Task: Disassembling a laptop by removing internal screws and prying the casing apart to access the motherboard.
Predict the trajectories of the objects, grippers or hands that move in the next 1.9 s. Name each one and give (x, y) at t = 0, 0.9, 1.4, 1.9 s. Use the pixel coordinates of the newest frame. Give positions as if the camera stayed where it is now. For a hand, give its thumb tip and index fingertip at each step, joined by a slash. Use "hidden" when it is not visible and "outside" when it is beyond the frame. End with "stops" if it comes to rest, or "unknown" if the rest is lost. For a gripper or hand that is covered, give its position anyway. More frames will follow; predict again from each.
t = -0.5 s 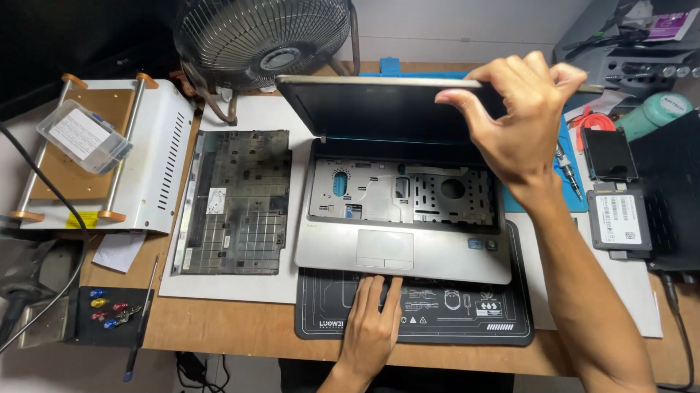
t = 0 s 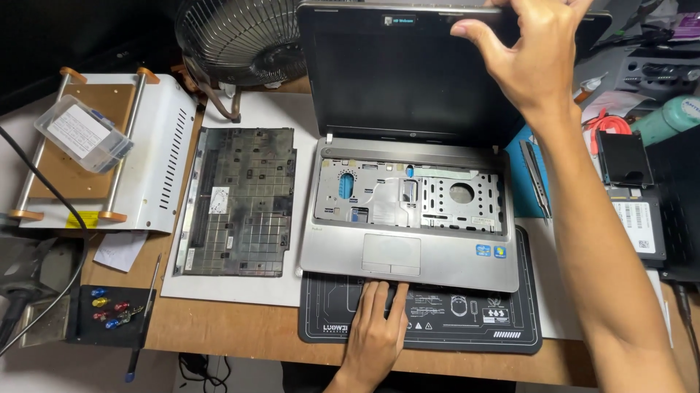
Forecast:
right hand: (451, 21)/(490, 15) (413, 293)/(398, 220) (410, 294)/(387, 219) (412, 292)/(389, 219)

